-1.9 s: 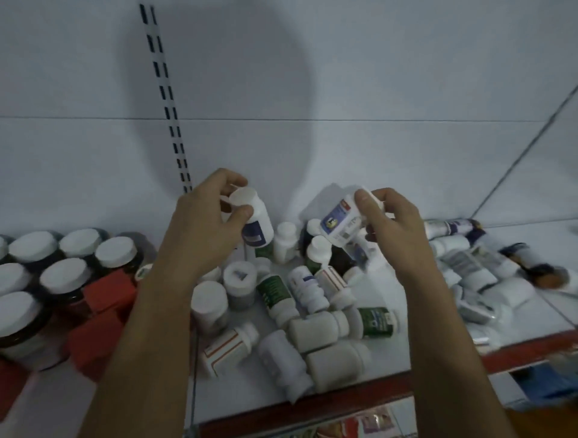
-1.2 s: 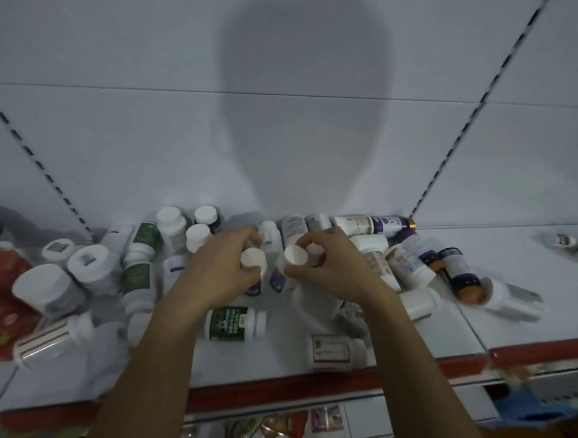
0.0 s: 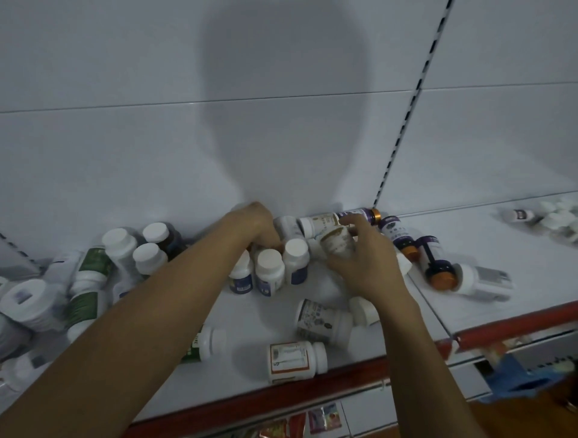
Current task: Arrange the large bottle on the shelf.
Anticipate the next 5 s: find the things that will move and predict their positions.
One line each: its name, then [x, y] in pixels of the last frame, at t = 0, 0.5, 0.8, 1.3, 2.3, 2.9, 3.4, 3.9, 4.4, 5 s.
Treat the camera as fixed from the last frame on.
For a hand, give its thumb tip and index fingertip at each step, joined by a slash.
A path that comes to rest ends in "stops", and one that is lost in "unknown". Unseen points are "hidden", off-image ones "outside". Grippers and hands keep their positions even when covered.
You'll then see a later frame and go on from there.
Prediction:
large white jar with grey patterned label: [220, 209] [174, 174] outside outside outside [3, 265] outside stops
white jar with beige label: [337, 242] [284, 202] [104, 203] outside hidden hidden outside stops
small white bottle with orange stripes and cap sticker: outside outside outside outside [3, 207] [111, 219] [299, 225] [329, 262] stops
large white jar with grey patterned label: [288, 228] [288, 228] [288, 228] [288, 228] [288, 228] [288, 228] [288, 228] [288, 228] [300, 223] [239, 185]
large white jar with grey text label: hidden hidden hidden hidden hidden hidden hidden hidden [360, 260] [365, 201]
left hand: [282, 252]/[261, 241] [183, 183]/[167, 154] outside outside outside outside/[5, 230] [185, 248]/[190, 213] [291, 231]/[281, 218] [308, 245]/[291, 236] [234, 174]/[230, 167]
right hand: [325, 258]/[339, 222] [280, 193]/[299, 174] [86, 197]/[115, 191] outside outside/[5, 188] [104, 219]/[102, 199] [296, 220]/[303, 204] [338, 255]/[339, 233] [348, 285]/[364, 249] [357, 212]/[374, 182]

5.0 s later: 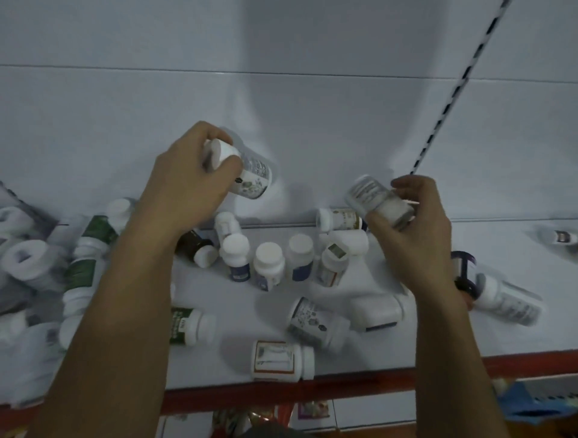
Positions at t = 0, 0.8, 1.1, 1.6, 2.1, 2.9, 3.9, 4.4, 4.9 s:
large white jar with grey patterned label: [241, 169] outside outside outside outside outside stops
large white jar with grey text label: [379, 202] [38, 174] outside outside outside outside stops
small white bottle with orange and green label: outside outside outside outside outside outside outside outside [82, 198]
white jar with sticker on lid: [25, 264] [25, 264] [25, 264] [25, 264] [25, 264] [25, 264] [2, 267] outside [23, 265]
left hand: [235, 157]/[233, 148] outside outside outside outside outside outside outside [39, 283]/[42, 251]
right hand: [369, 214]/[393, 183] outside/[10, 136] outside outside outside [1, 272]/[18, 237] outside outside [92, 176]/[95, 161]

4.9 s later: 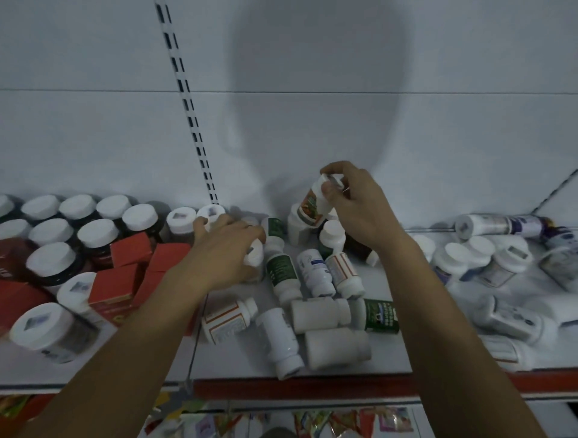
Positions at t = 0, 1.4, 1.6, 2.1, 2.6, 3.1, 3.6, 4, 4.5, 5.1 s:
small white bottle with orange and green label: [318, 200] [431, 216] [432, 223] stops
small white bottle with barcode sticker: hidden [363, 202] [398, 204] [414, 214] [408, 218] stops
white jar with gold label: [482, 226] [482, 226] [482, 226] [482, 226] [472, 227] [508, 207] [545, 193] [470, 179] [570, 194] [492, 186]
large white jar with grey patterned label: [513, 321] [513, 321] [513, 321] [513, 321] [513, 321] [513, 321] [513, 321] [513, 321] [522, 326] [334, 175]
white jar with sticker on lid: [254, 256] hidden [220, 268] stops
purple bottle with copper cap: [529, 226] [529, 226] [529, 226] [519, 226] stops
left hand: [260, 273]/[260, 245] [361, 197]/[370, 181] [397, 203]/[406, 186] [422, 215]/[422, 195] [493, 256]/[498, 238] [495, 241]/[505, 227] [416, 232]/[426, 219] [368, 250]/[373, 240] [520, 316]/[533, 289] [346, 195]/[339, 161]
right hand: [328, 181]/[323, 169] [437, 211]/[434, 194] [445, 217]/[437, 197] [562, 218]/[546, 210] [485, 233]/[474, 213] [507, 217]/[527, 196] [546, 195]/[568, 175] [470, 184]/[492, 164] [557, 198]/outside [480, 188]/[509, 169]

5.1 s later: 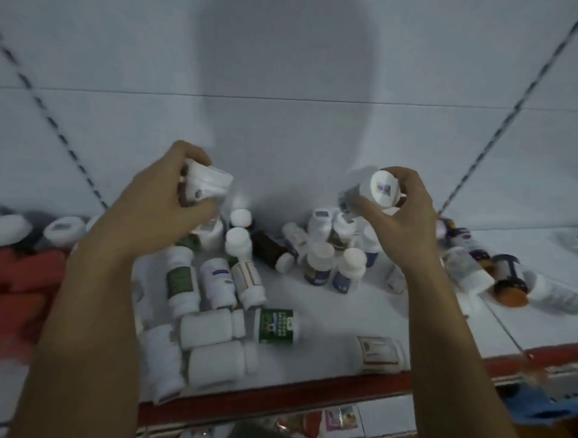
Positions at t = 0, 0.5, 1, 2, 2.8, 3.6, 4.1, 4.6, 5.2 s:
white jar with gold label: [371, 192] [128, 230] stops
large white jar with grey patterned label: [206, 183] outside [124, 241] [124, 262] stops
small white bottle with orange stripes and cap sticker: [100, 346] [100, 346] [100, 346] [123, 305] [133, 294] stops
white bottle with green label: [182, 288] [182, 288] [182, 288] [172, 277] [173, 269] stops
white bottle with green label: [179, 242] [179, 242] [179, 242] [179, 242] [166, 233] [172, 231] stops
white bottle with pale lavender label: [163, 362] [163, 362] [163, 362] [163, 362] [173, 371] [186, 304] [182, 305] stops
white bottle with thin blue stripe: [218, 283] [218, 283] [218, 283] [218, 283] [218, 283] [208, 273] [209, 265] [209, 265] hidden
small white bottle with orange stripes and cap sticker: [248, 284] [248, 284] [248, 284] [248, 284] [248, 284] [248, 284] [248, 284] [280, 273] [295, 275]
plain white bottle: [212, 328] [212, 328] [212, 328] [212, 328] [212, 328] [212, 328] [212, 328] [231, 307] [251, 286]
bottle with dark green printed label: [278, 326] [278, 326] [278, 326] [278, 326] [278, 326] [278, 326] [278, 326] [278, 326] [292, 320]
left hand: [219, 204]/[209, 169] [6, 246]/outside [124, 252]/[132, 214] [129, 320]/[138, 283] [152, 368]/[192, 342] [190, 320]/[186, 287] [201, 318]/[208, 308] [254, 320]/[266, 292] [239, 286]/[258, 263]
right hand: [356, 195]/[381, 176] [123, 249]/[116, 214] [186, 227]/[181, 202] [163, 247]/[172, 236] [148, 238]/[155, 230] [204, 292]/[217, 263] [231, 245]/[253, 241] [272, 263]/[285, 249] [295, 336]/[296, 303]

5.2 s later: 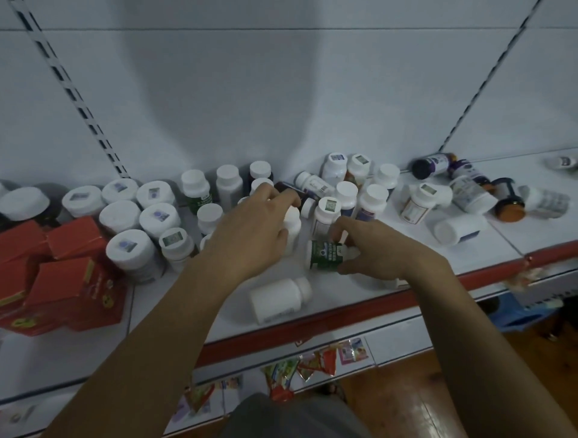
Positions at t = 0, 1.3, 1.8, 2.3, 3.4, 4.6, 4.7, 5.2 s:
bottle with dark green printed label: [331, 256] [355, 231] stops
dark brown bottle with white cap: [294, 198] [297, 199] [299, 174] [283, 190] [296, 198] [292, 196] stops
purple bottle with copper cap: [433, 165] [433, 165] [433, 165] [433, 165] [433, 165] [440, 165] [438, 166] [448, 152]
slim white bottle: hidden hidden hidden hidden hidden [452, 192] [448, 195] [446, 178]
left hand: [284, 226]/[298, 203] [291, 189]/[303, 179] [308, 194]/[315, 166] [291, 201]/[292, 172] [300, 194]/[295, 185] [457, 187]/[454, 170] [452, 201]/[451, 182] [448, 180]/[435, 159]
right hand: [336, 268]/[333, 239] [404, 214]/[408, 199] [328, 156]/[321, 149] [303, 182]/[316, 176] [309, 194]/[313, 193] [450, 175]/[449, 156] [450, 175]/[450, 156] [466, 144]/[464, 131]

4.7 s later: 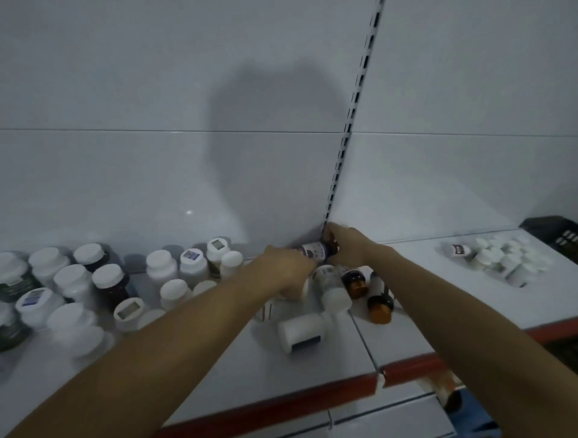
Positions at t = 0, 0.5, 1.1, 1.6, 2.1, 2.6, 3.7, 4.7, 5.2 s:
purple bottle with copper cap: [317, 250] [309, 239] [294, 249] stops
purple bottle with copper cap: [353, 281] [353, 281] [346, 256] stops
slim white bottle: [296, 289] [293, 270] stops
large white bottle with wide plain lid: [331, 289] [331, 289] [339, 298] [338, 275] [352, 250] [143, 302] outside outside outside
large white bottle with wide plain lid: [413, 298] [413, 298] [413, 298] [413, 298] [410, 261] [283, 216] outside outside outside
left hand: [302, 296]/[310, 272] [300, 271]/[296, 246] [354, 315]/[351, 277] [350, 285]/[343, 259] [365, 253]/[343, 232] [167, 302]/[125, 269] outside outside outside
right hand: [326, 262]/[328, 241] [329, 232]/[329, 218] [355, 261]/[340, 244] [358, 256]/[347, 237] [408, 274]/[407, 242] [275, 229]/[280, 189] outside outside [95, 280]/[91, 270]

